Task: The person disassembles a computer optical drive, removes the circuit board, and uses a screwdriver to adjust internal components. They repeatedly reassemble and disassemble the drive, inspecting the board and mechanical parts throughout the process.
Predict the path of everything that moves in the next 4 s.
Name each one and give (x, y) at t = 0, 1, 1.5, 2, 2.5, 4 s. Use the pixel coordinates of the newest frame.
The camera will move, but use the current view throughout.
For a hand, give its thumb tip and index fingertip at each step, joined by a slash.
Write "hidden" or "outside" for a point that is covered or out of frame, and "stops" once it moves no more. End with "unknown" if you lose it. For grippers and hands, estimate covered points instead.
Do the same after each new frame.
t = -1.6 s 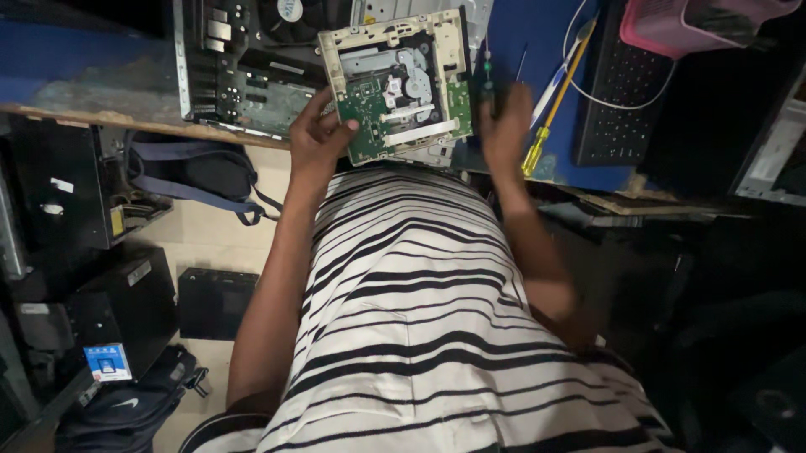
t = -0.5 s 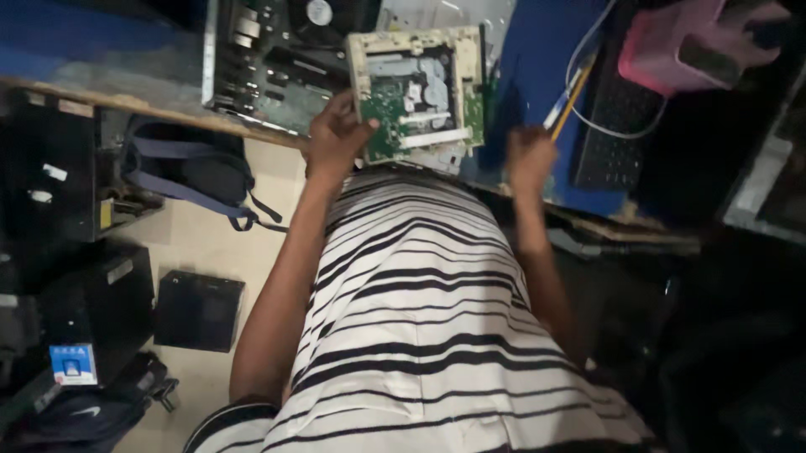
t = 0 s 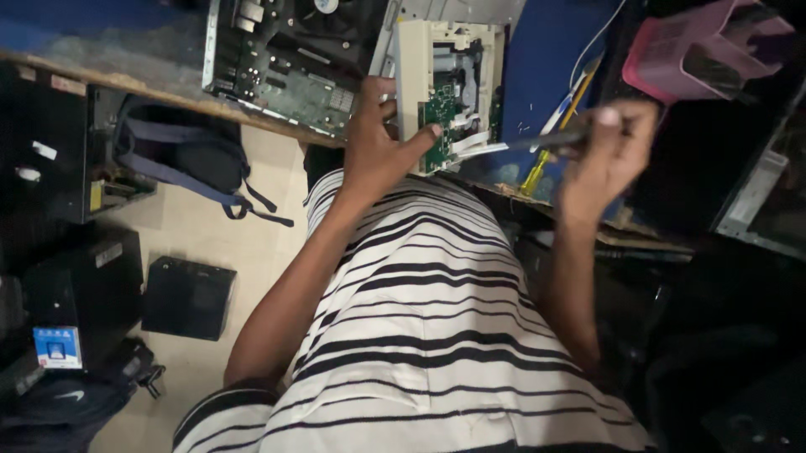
black screwdriver with blue cap: (544, 140) (528, 121) (527, 121) (521, 116) (513, 105) (507, 101)
right hand: (607, 111)/(606, 118) (564, 112)/(571, 119) (561, 112)/(570, 117) (549, 105)/(564, 111) (523, 99)/(550, 91) (515, 92)/(546, 84)

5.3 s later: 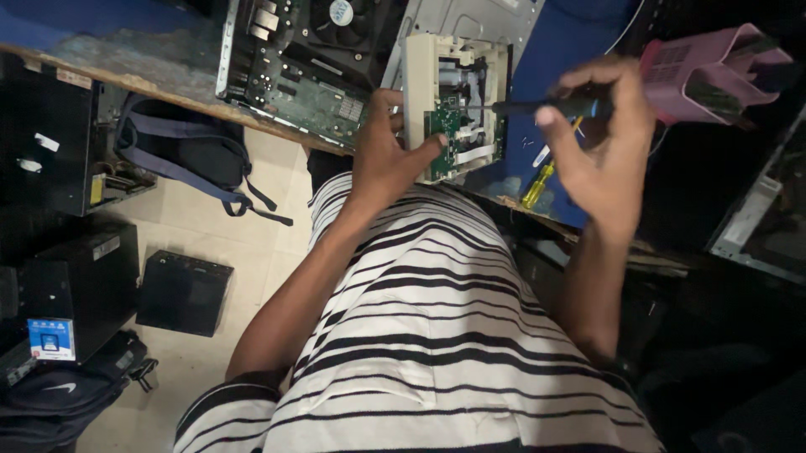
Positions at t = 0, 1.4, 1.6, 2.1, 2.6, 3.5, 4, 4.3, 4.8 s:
opened optical drive with green circuit board: (456, 106) (437, 99) (440, 98) (439, 101) (439, 104) (394, 94) (394, 94) (436, 96) (434, 106)
black screwdriver with blue cap: (523, 108) (446, 97) (441, 93) (451, 114) (595, 158) (580, 179) (573, 151) (568, 132) (560, 97)
left hand: (441, 139)/(410, 103) (383, 123)/(376, 86) (378, 114)/(375, 84) (388, 106)/(390, 98) (401, 100)/(392, 95) (517, 105)/(521, 107) (517, 167)/(524, 150) (431, 167)/(435, 94) (393, 116)/(425, 66)
right hand: (538, 112)/(573, 90) (424, 98)/(442, 90) (424, 99)/(447, 88) (457, 120)/(466, 108) (620, 180)/(623, 184) (599, 192)/(607, 196) (579, 118)/(586, 125) (589, 90)/(598, 87) (432, 114)/(433, 103)

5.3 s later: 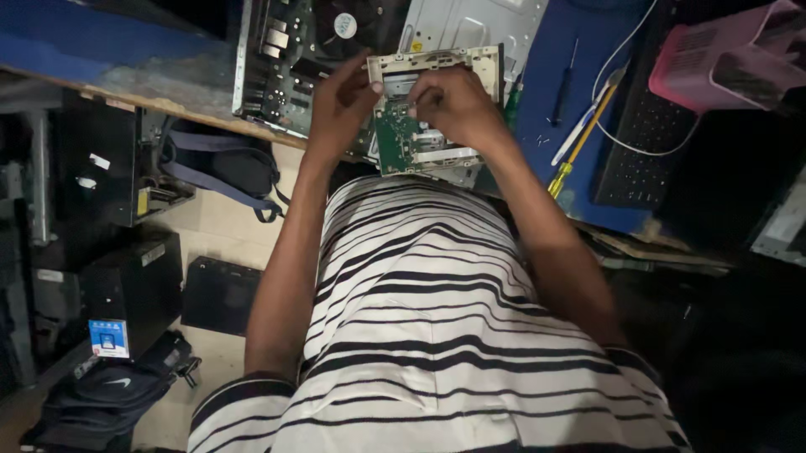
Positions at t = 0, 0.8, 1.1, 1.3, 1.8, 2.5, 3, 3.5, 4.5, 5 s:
left hand: (378, 89)/(369, 53) (382, 76)/(374, 57) (384, 60)/(376, 58) (383, 61)/(375, 60) (383, 62)/(377, 58) (392, 171)/(375, 145) (394, 167)/(375, 121) (399, 170)/(392, 124) (400, 170)/(394, 123) (394, 172)/(373, 129)
right hand: (411, 113)/(412, 107) (399, 114)/(402, 103) (393, 120)/(401, 103) (396, 122)/(404, 109) (395, 109)/(406, 100) (428, 149)/(425, 145) (427, 150)/(425, 151) (421, 138)/(430, 129) (458, 137)/(456, 139) (440, 132)/(436, 126)

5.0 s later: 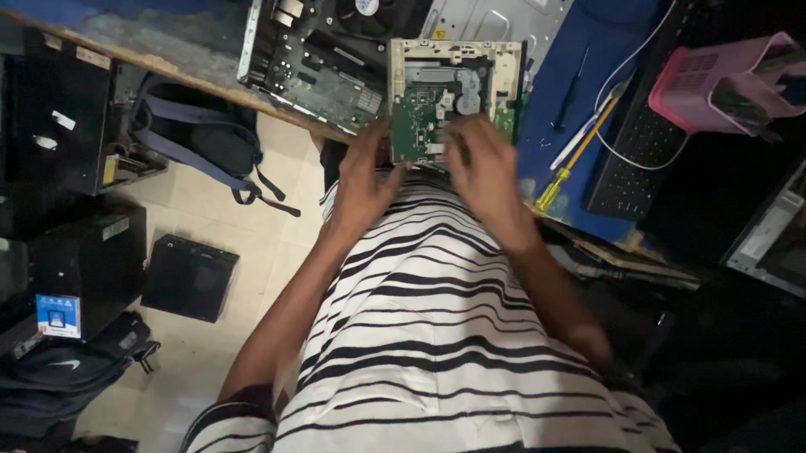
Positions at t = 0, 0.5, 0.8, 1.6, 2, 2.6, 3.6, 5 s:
opened optical drive with green circuit board: (455, 102) (456, 102) (461, 100) (462, 107) (464, 128) (520, 162) (544, 205) (487, 193)
left hand: (403, 165)/(385, 120) (402, 169)/(390, 128) (402, 168)/(395, 130) (410, 121)/(396, 88) (443, 80)/(424, 60) (521, 60)/(512, 53) (548, 107)/(545, 100) (358, 121)/(470, 89)
right hand: (456, 129)/(454, 122) (445, 143)/(444, 124) (443, 135)/(441, 133) (509, 122)/(516, 109) (509, 136)/(529, 110) (524, 162)/(529, 131) (527, 200)/(533, 191) (473, 227)/(512, 165)

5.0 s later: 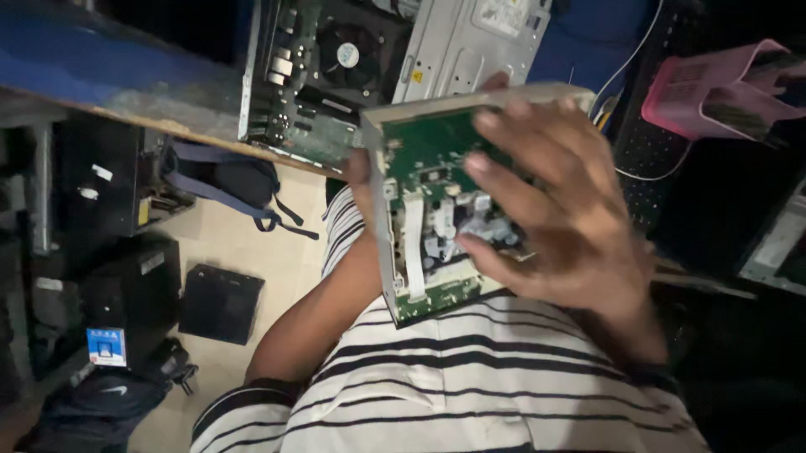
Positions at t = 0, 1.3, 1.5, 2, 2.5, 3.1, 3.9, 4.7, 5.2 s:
opened optical drive with green circuit board: (472, 201) (501, 244) (500, 243) (489, 189) (491, 220) (488, 224) (482, 194) (471, 244) (477, 253)
left hand: (355, 142)/(456, 109) (406, 198)/(532, 152) (413, 204)/(547, 154) (426, 292)/(469, 117) (481, 317)/(505, 209) (453, 323)/(510, 243) (472, 200)/(457, 89) (460, 229)/(477, 125) (459, 250)/(475, 139)
right hand: (460, 233)/(486, 174) (459, 263)/(476, 221) (460, 262)/(483, 225) (564, 276)/(604, 225) (528, 219)/(510, 168) (519, 215)/(499, 180) (520, 196)/(530, 185) (499, 244)/(471, 161) (504, 261)/(480, 186)

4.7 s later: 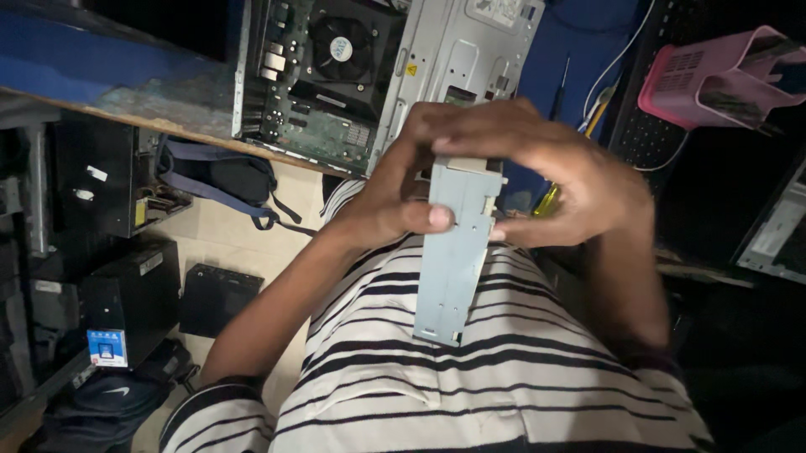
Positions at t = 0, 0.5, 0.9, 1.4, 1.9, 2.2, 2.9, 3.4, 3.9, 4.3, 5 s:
opened optical drive with green circuit board: (458, 233) (465, 242) (471, 239) (443, 218) (419, 177) (431, 184) (435, 196) (429, 208) (459, 218) (447, 211) (475, 224)
left hand: (445, 217)/(461, 110) (445, 239)/(460, 126) (456, 247)/(471, 133) (419, 188)/(433, 103) (330, 109)/(403, 96) (338, 108)/(413, 100) (362, 126)/(429, 124) (394, 154)/(416, 98) (452, 231)/(437, 102) (431, 217)/(446, 105) (458, 241)/(453, 106)
right hand: (487, 231)/(453, 147) (494, 248)/(464, 172) (505, 258)/(481, 188) (483, 208)/(482, 118) (500, 234)/(499, 214) (454, 263)/(452, 244) (433, 263)/(435, 257) (461, 258)/(462, 256) (482, 274)/(468, 265) (504, 280)/(503, 269) (496, 283)/(480, 266)

